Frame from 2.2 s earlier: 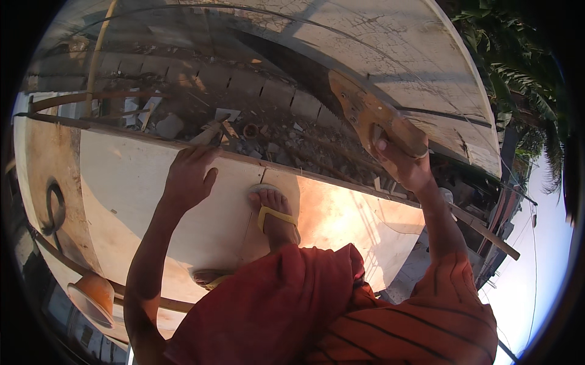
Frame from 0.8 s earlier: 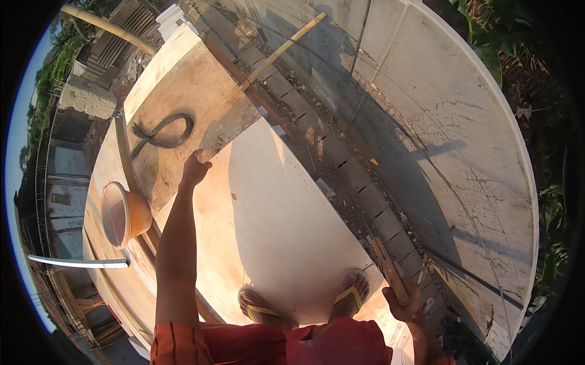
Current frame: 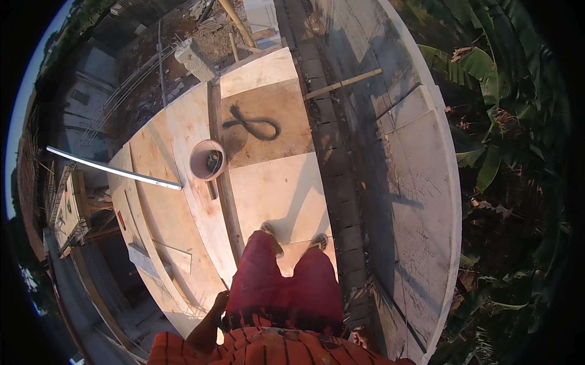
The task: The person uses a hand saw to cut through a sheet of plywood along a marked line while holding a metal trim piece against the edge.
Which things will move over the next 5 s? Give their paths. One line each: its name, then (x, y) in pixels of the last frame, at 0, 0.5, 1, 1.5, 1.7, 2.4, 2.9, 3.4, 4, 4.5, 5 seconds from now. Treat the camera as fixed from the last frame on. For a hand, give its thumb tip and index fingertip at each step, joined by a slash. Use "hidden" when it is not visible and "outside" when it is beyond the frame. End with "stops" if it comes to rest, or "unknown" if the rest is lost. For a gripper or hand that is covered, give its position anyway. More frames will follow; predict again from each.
hand saw with wooden handle: (356, 232) (374, 238) (362, 199) (347, 160) (349, 108) (304, 63) (298, 60) (291, 59) stops
left hand: (234, 296)/(234, 293) (220, 228)/(221, 223) (184, 184)/(186, 180) (198, 138)/(201, 136) (203, 102)/(206, 102) (250, 69)/(251, 70) (256, 76)/(257, 74) (251, 77)/(251, 77) stops
right hand: (355, 323)/(359, 322) (370, 266)/(373, 265) (333, 261)/(335, 261) (347, 175)/(347, 179) (350, 121)/(350, 130) (294, 76)/(306, 77) (291, 66)/(302, 66) (284, 67)/(294, 65) (290, 69)/(296, 65) (289, 69)/(295, 66) (286, 68)/(291, 68)

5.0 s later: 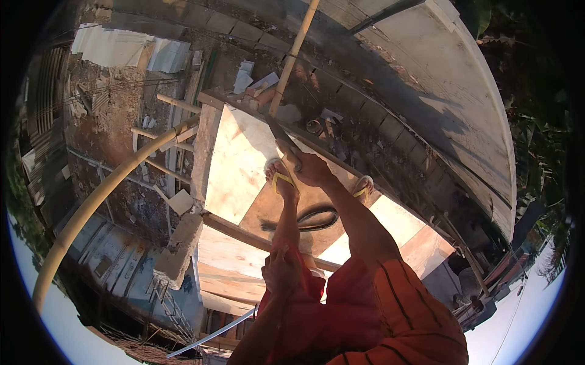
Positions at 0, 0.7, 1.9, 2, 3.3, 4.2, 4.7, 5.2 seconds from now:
hand saw with wooden handle: (282, 141) (294, 156) (293, 144) (292, 143) (293, 152) (299, 157) (307, 159) (300, 143)
right hand: (294, 171)/(294, 155) (315, 192)/(312, 167) (309, 178)/(307, 154) (310, 180)/(307, 156) (309, 188)/(306, 162) (317, 190)/(312, 165) (322, 190)/(316, 166) (312, 179)/(310, 157)

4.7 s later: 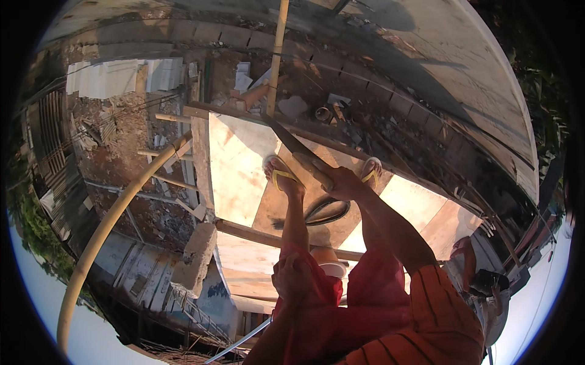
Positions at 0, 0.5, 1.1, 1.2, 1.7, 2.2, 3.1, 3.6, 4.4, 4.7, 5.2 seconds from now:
hand saw with wooden handle: (298, 152) (288, 136) (324, 132) (363, 137) hidden hidden (190, 272) (207, 297) (217, 333) (215, 313) (209, 275)
left hand: (300, 263)/(295, 256) (300, 262)/(295, 254) (298, 251)/(294, 246) (296, 254)/(291, 248) (313, 300)/(312, 291) (302, 311)/(300, 301) (330, 325)/(331, 317) (314, 323)/(317, 313) (280, 328)/(280, 322) (262, 314)/(262, 309) (226, 262)/(223, 262)
right hand: (320, 182)/(309, 158) (308, 172)/(301, 149) (335, 167)/(334, 155) (371, 179)/(371, 168) (467, 205)/(473, 204) (406, 205)/(423, 208) (186, 286)/(181, 271) (205, 310)/(197, 299) (220, 343)/(210, 336) (218, 321)/(209, 315) (210, 275)/(203, 269)

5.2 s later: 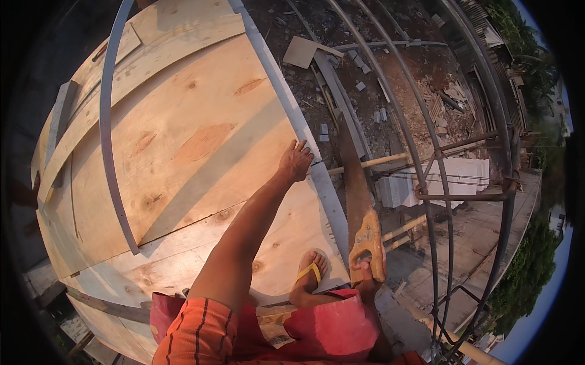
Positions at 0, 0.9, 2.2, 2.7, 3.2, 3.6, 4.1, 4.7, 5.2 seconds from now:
hand saw with wooden handle: (358, 201) (355, 180) (302, 132) (202, 48) (176, 63) stops
long narrow plywood strip: (128, 80) (128, 80) (128, 80) (128, 80) (128, 80) (141, 71) (143, 64) (102, 103) (117, 87)
left hand: (303, 168)/(308, 157) (310, 177)/(311, 172) (204, 104)/(190, 97) (205, 109)/(192, 102) (205, 114)/(192, 108) (209, 118)/(196, 111) (213, 114)/(200, 106) stops
right hand: (365, 262)/(377, 242) (362, 249)/(374, 227) (317, 192)/(326, 171) (214, 78)/(203, 59) (193, 71)/(189, 53) (240, 36)/(249, 32) (246, 27)/(256, 23) (242, 38)/(250, 29) (252, 33)/(260, 35)

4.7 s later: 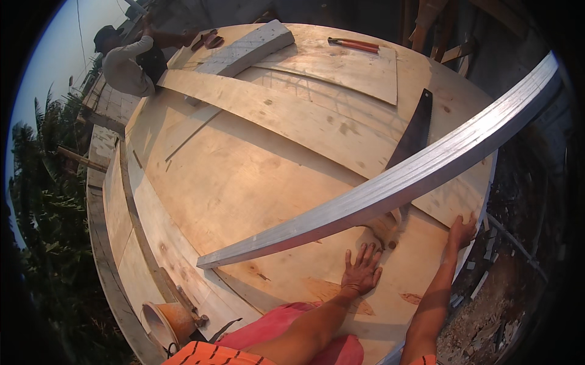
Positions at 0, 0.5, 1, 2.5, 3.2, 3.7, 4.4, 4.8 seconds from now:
hand saw with wooden handle: (407, 155) (407, 155) (407, 155) (432, 176) (489, 272) (475, 302) (456, 318) (476, 266)
long narrow plywood strip: (306, 123) (339, 134) (378, 152) stops
left hand: (379, 268)/(378, 249) (379, 267)/(378, 249) (375, 269)/(373, 251) (377, 266)/(376, 246) (374, 261)/(374, 240) (416, 240)/(431, 229) (474, 186)/(479, 182) (431, 215)/(439, 191)
right hand: (464, 216)/(476, 213) (473, 220)/(474, 223) (481, 205)/(479, 204) (422, 229)/(446, 195) (468, 322)/(483, 311) (444, 353)/(457, 344) (425, 364)/(437, 358) (462, 313)/(474, 304)

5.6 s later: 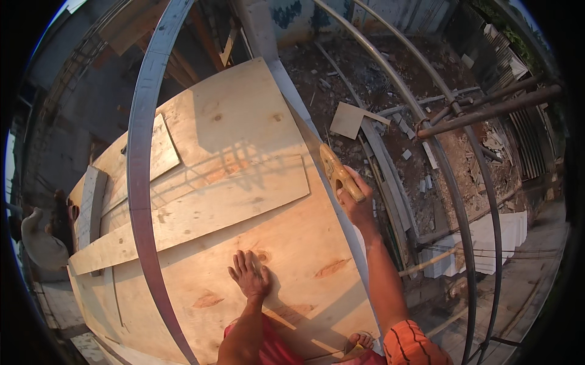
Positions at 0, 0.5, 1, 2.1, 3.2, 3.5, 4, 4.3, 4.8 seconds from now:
hand saw with wooden handle: (323, 155) (337, 177) (318, 146) (328, 152) (318, 140) (323, 138) (320, 140) (330, 171) (325, 153)
right hand: (342, 189)/(344, 168) (362, 227)/(367, 201) (340, 189)/(343, 165) (351, 191)/(353, 168) (339, 174)/(341, 153) (344, 175)/(346, 154) (342, 187)/(345, 165) (354, 214)/(357, 191) (346, 199)/(349, 178)

